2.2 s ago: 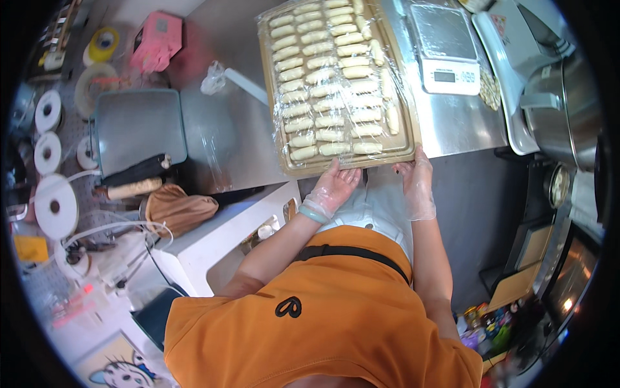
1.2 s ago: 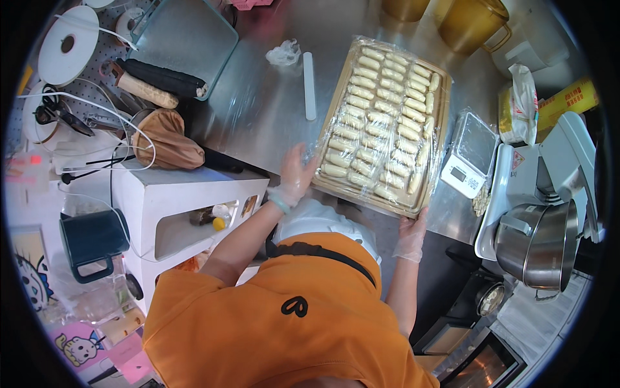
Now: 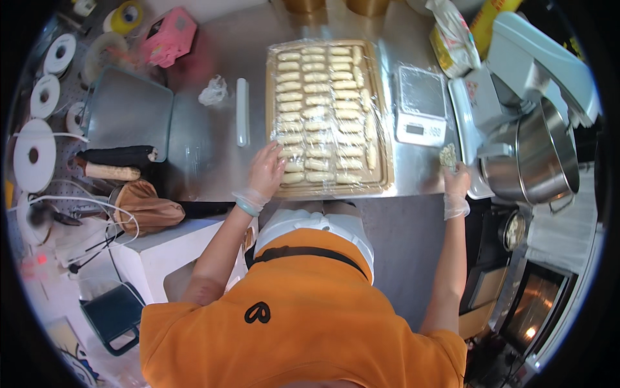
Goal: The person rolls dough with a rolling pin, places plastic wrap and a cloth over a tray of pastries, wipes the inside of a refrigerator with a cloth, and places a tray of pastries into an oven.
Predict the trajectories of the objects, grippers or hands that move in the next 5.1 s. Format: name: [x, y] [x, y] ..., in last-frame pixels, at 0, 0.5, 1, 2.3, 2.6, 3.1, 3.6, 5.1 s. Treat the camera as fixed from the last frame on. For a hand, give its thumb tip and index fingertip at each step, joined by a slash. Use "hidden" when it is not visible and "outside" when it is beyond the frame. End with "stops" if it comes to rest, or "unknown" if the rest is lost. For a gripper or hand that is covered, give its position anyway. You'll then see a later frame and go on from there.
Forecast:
checkered cloth: [449, 157] [392, 206] [373, 175] [324, 119] [301, 98] [301, 74] [314, 61] [322, 68]
left hand: [284, 164]/[282, 147] [397, 188]/[401, 186] [355, 141]/[356, 143] [253, 116]/[251, 109] [249, 131]/[251, 124] [243, 63]/[244, 61] [272, 83]/[278, 79] [281, 53]/[277, 52]
right hand: [446, 167]/[455, 163] [385, 230]/[399, 225] [418, 215]/[423, 212] [401, 121]/[404, 114] [380, 108]/[379, 105] [368, 49]/[368, 46] [371, 85]/[367, 80] [370, 49]/[374, 47]

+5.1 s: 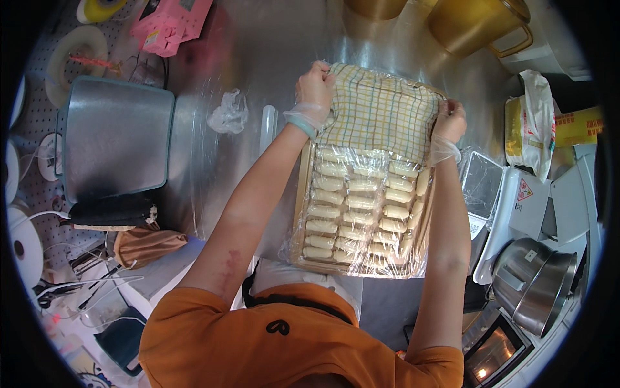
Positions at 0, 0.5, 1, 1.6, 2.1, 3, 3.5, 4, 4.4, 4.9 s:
left hand: [332, 75]/[326, 72] [338, 91]/[328, 78] [338, 102]/[326, 93] [327, 102]/[322, 92] [340, 103]/[331, 88] [411, 267]/[428, 253] [397, 366]/[409, 366] [415, 376]/[421, 375] outside outside
right hand: [444, 102]/[448, 101] [425, 133]/[429, 136] [431, 133]/[437, 133] [431, 144]/[439, 136] [432, 139]/[436, 128] [390, 286]/[407, 279] [365, 355]/[371, 357] [385, 375]/[387, 377] [367, 383]/[366, 385] outside

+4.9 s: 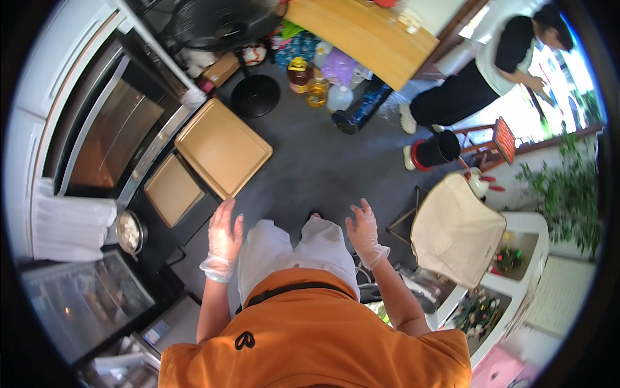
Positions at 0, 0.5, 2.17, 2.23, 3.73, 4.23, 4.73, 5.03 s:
purple towel: hidden hidden [222, 25] [222, 25] [223, 32] [228, 85] [267, 114] [259, 145]
left hand: [238, 218]/[232, 202] [224, 179]/[216, 166] [266, 146]/[261, 145] [266, 143]/[261, 142] [271, 133]/[264, 132] [270, 159]/[263, 159] [275, 173]/[265, 174] [307, 160]/[291, 164]
right hand: [350, 221]/[353, 210] [311, 168]/[314, 165] [236, 48]/[233, 47] [236, 46]/[235, 43] [219, 31]/[221, 26] [225, 66]/[228, 63] [243, 78]/[242, 86] [240, 113]/[238, 128]

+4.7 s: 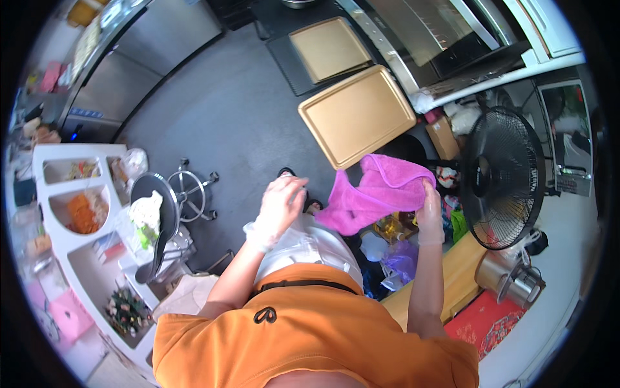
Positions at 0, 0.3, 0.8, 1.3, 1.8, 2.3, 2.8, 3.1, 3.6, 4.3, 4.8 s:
purple towel: [376, 192] [340, 182] [171, 112] [78, 79] [54, 51] [58, 35] [87, 52] [83, 56] [85, 48] [90, 52] [79, 51]
left hand: [302, 194]/[304, 183] [311, 221]/[312, 203] [172, 158]/[165, 151] [67, 126]/[63, 125] [46, 104]/[46, 104] [50, 63]/[55, 61] [74, 90]/[76, 92] [71, 93]/[73, 96] [74, 77]/[73, 82] [77, 76]/[81, 78] [67, 73]/[71, 71]
right hand: [424, 180]/[416, 175] [380, 187]/[364, 174] [162, 56]/[167, 59] [105, 4]/[109, 10] unknown

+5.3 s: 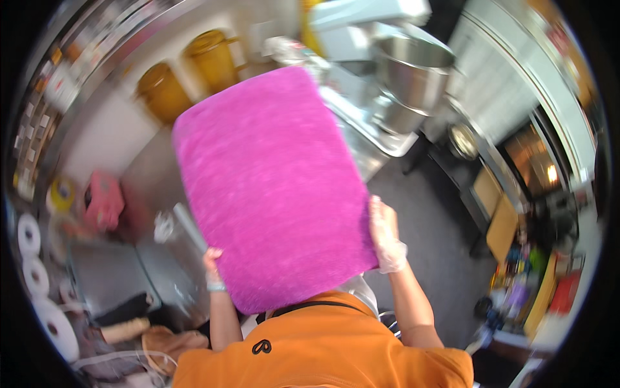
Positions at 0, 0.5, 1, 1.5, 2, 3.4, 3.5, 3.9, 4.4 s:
purple towel: [273, 189] [387, 258] [461, 235] [491, 201] [473, 211] [394, 317] [393, 317] [390, 297] [389, 239]
stainless steel refrigerator door: [388, 177] [388, 177] [388, 177] [388, 177] [388, 177] [399, 185] [407, 194] [413, 180] [413, 180]
left hand: [218, 252]/[216, 252] [319, 318]/[320, 295] [414, 264]/[419, 265] [475, 216]/[476, 213] [473, 252]/[469, 242] [426, 344]/[415, 337] [425, 346]/[417, 339] [422, 323]/[412, 315] [409, 276]/[396, 267]
right hand: [377, 195]/[368, 213] [449, 262]/[435, 267] [500, 264]/[489, 270] [524, 238]/[513, 243] [515, 196]/[506, 206] [410, 238]/[405, 230] [438, 238]/[429, 230] [452, 224]/[451, 217] [439, 215]/[433, 217]

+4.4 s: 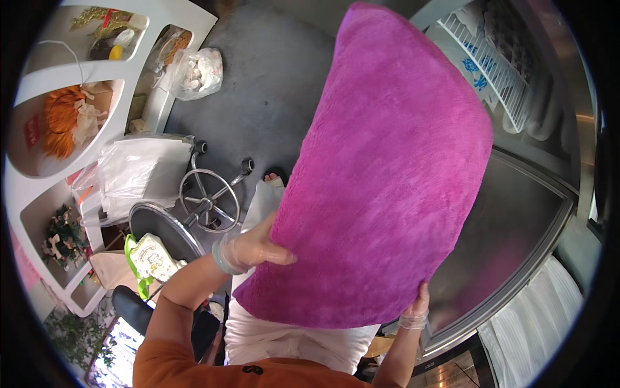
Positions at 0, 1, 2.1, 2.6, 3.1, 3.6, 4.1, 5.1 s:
purple towel: [383, 179] [492, 127] [483, 130] [481, 103] [478, 83] [475, 66] [481, 63] hidden
stainless steel refrigerator door: [494, 242] [494, 242] [494, 242] [494, 242] [494, 242] [494, 242] [494, 242] [493, 207]
left hand: [295, 259]/[317, 214] [470, 102]/[474, 94] [485, 79]/[487, 69] [480, 73]/[480, 66] [475, 65]/[475, 61] [475, 66]/[474, 64] [475, 66]/[475, 63] [228, 163]/[229, 164]
right hand: [426, 281]/[418, 265] [532, 162]/[526, 163] [511, 120]/[506, 121] [542, 173]/[539, 173] [519, 107]/[514, 105] [512, 107]/[508, 103] [506, 112]/[502, 109] [437, 321]/[455, 301]

